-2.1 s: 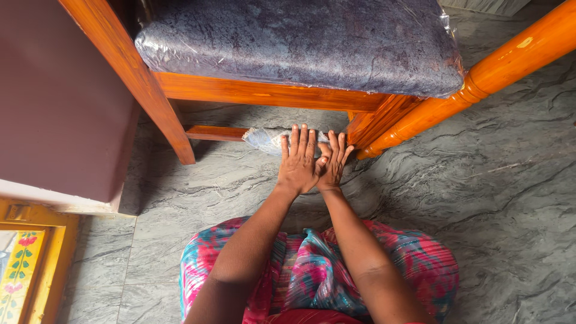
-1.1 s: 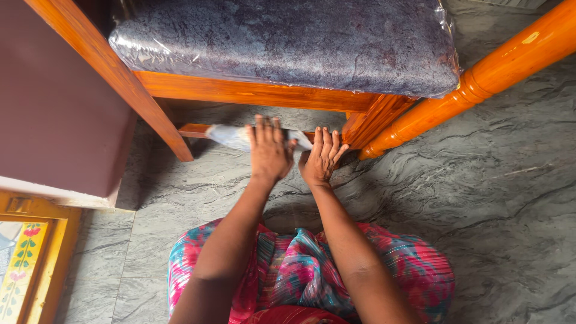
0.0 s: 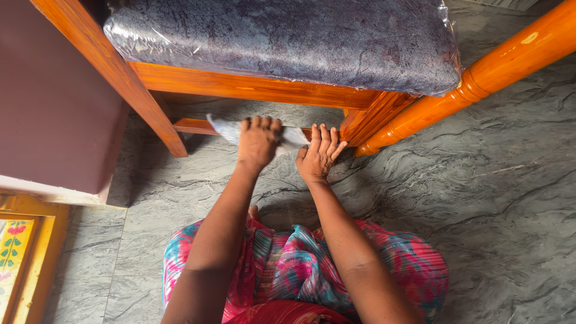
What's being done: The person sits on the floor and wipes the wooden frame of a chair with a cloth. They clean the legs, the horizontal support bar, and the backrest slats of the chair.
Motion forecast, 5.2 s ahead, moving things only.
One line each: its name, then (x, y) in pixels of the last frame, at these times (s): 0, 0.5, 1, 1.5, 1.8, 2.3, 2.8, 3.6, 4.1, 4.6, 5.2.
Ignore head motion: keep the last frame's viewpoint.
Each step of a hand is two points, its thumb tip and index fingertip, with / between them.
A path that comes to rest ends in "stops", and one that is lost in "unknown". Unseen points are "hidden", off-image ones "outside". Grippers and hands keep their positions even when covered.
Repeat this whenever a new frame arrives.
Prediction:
light blue patterned cloth: (256, 134) (235, 133) (235, 134) (245, 132) (249, 133) (255, 133) (248, 135) (219, 132) (223, 130) (258, 133) (248, 134)
left hand: (277, 138)/(270, 124) (268, 142)/(243, 117) (240, 112)/(226, 115) (262, 117)/(250, 122) (283, 129)/(272, 121) (284, 139)/(254, 121) (278, 146)/(252, 121) (250, 113)/(228, 111) (250, 117)/(236, 109) (294, 141)/(290, 117) (278, 142)/(254, 115)
right hand: (308, 148)/(317, 126) (302, 146)/(313, 127) (297, 143)/(310, 133) (287, 141)/(311, 128) (300, 130)/(321, 122) (309, 133)/(317, 124) (305, 134)/(307, 126) (297, 139)/(314, 124) (298, 140)/(311, 125) (303, 146)/(316, 126) (297, 144)/(309, 120)

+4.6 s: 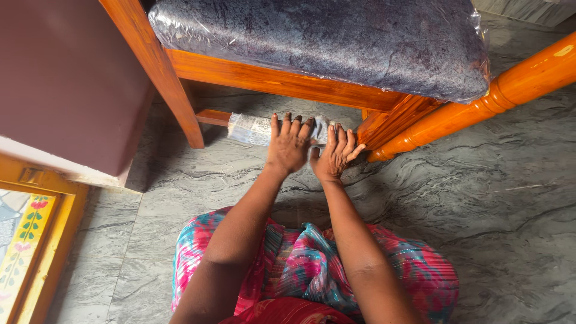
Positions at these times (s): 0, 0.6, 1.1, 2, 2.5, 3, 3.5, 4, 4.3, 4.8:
light blue patterned cloth: (275, 131) (264, 131) (299, 135) (310, 135) (261, 126) (312, 132) (286, 126) (253, 123) (284, 127) (318, 138)
left hand: (310, 141)/(307, 116) (294, 141)/(271, 113) (254, 125)/(242, 109) (216, 106)/(213, 104) (222, 110)/(208, 105) (218, 106)/(204, 106) (216, 97)/(205, 94) (222, 103)/(213, 99) (228, 106)/(220, 102) (282, 131)/(272, 119)
right hand: (318, 147)/(332, 128) (312, 145)/(327, 121) (276, 141)/(279, 115) (284, 136)/(300, 123) (223, 127)/(225, 115) (307, 134)/(313, 126) (267, 123)/(264, 113) (228, 121)/(231, 114) (270, 124)/(267, 120) (316, 145)/(311, 123)

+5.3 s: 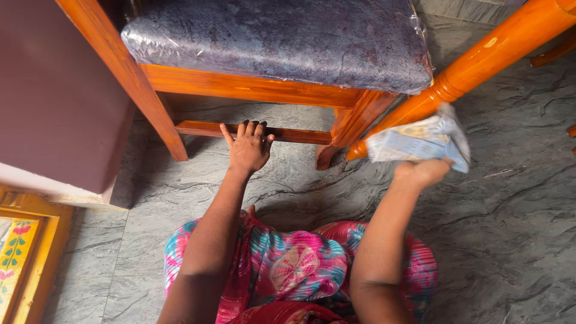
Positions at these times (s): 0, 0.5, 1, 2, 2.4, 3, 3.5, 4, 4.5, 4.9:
light blue patterned cloth: (420, 142) (337, 126) (318, 131) (294, 147) (294, 144) (501, 170) (359, 117) (364, 125) (355, 135) (361, 120)
left hand: (272, 136)/(261, 124) (276, 136)/(265, 123) (304, 158)/(293, 133) (290, 131)/(285, 140) (295, 135)/(283, 142) (286, 134)/(281, 135) (287, 138)/(283, 138) (296, 137)/(293, 124) (293, 142)/(289, 127) (293, 142)/(291, 125)
right hand: (448, 149)/(441, 130) (321, 134)/(334, 120) (326, 141)/(323, 130) (306, 141)/(305, 123) (295, 155)/(293, 149) (530, 187)/(534, 173) (369, 121)/(373, 115) (341, 126)/(388, 120) (334, 120)/(382, 117) (340, 113)/(392, 113)

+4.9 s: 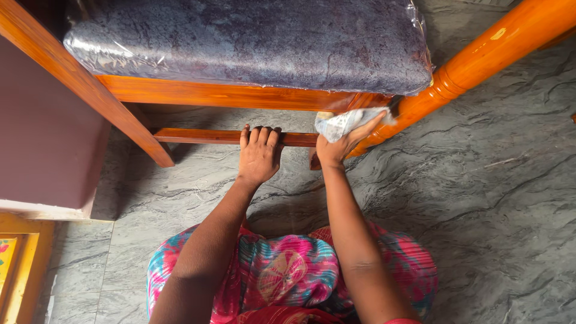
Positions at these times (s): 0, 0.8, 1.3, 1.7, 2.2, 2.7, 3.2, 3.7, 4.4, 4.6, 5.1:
light blue patterned cloth: (349, 122) (320, 155) (345, 135) (338, 137) (337, 128) (335, 136) (324, 158) (311, 165) (331, 153) (346, 135) (340, 141)
right hand: (327, 116)/(381, 115) (307, 158)/(333, 143) (346, 126)/(364, 117) (326, 138)/(366, 128) (337, 127)/(378, 112) (327, 129)/(371, 128) (315, 150)/(342, 141) (305, 160)/(332, 151) (317, 149)/(354, 140) (334, 143)/(371, 127) (321, 138)/(339, 129)

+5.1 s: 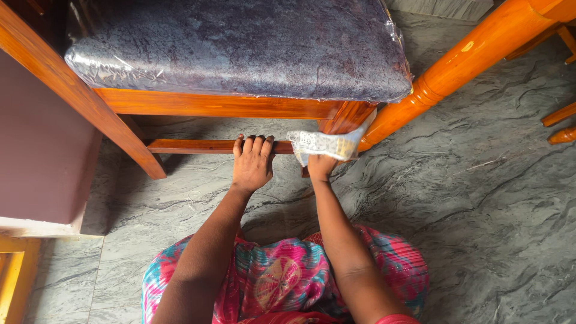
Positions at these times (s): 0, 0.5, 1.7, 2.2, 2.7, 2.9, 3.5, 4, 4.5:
light blue patterned cloth: (331, 144) (343, 134) (339, 140) (343, 144) (347, 135) (324, 125) (95, 80) (174, 160) (192, 170)
left hand: (271, 155)/(270, 137) (273, 157)/(272, 137) (272, 156)/(271, 138) (273, 156)/(272, 137) (271, 157)/(261, 133) (224, 128)/(226, 125) (107, 148)/(110, 142) (103, 143)/(100, 136) (125, 136)/(117, 127)
right hand: (314, 142)/(330, 133) (329, 134)/(349, 125) (321, 134)/(349, 124) (314, 136)/(332, 124) (311, 138)/(319, 127) (284, 135)/(293, 121) (116, 108)/(84, 89) (170, 168)/(151, 153) (202, 185)/(185, 173)

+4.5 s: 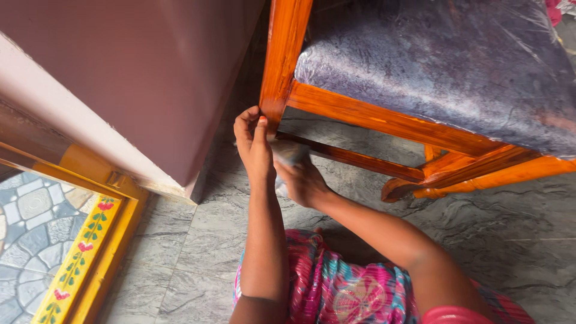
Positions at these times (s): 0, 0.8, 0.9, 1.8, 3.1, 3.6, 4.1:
light blue patterned cloth: (286, 162) (373, 172) (373, 169) (320, 148) (404, 184) (336, 163) (345, 165)
left hand: (264, 119)/(258, 109) (276, 121)/(248, 107) (277, 121)/(249, 107) (277, 125)/(247, 106) (387, 189)/(398, 169) (316, 161)/(319, 140) (367, 173)/(370, 162)
right hand: (291, 179)/(278, 163) (361, 190)/(367, 160) (366, 184)/(367, 158) (288, 147)/(289, 131) (412, 183)/(410, 161) (382, 178)/(398, 162) (379, 180)/(386, 165)

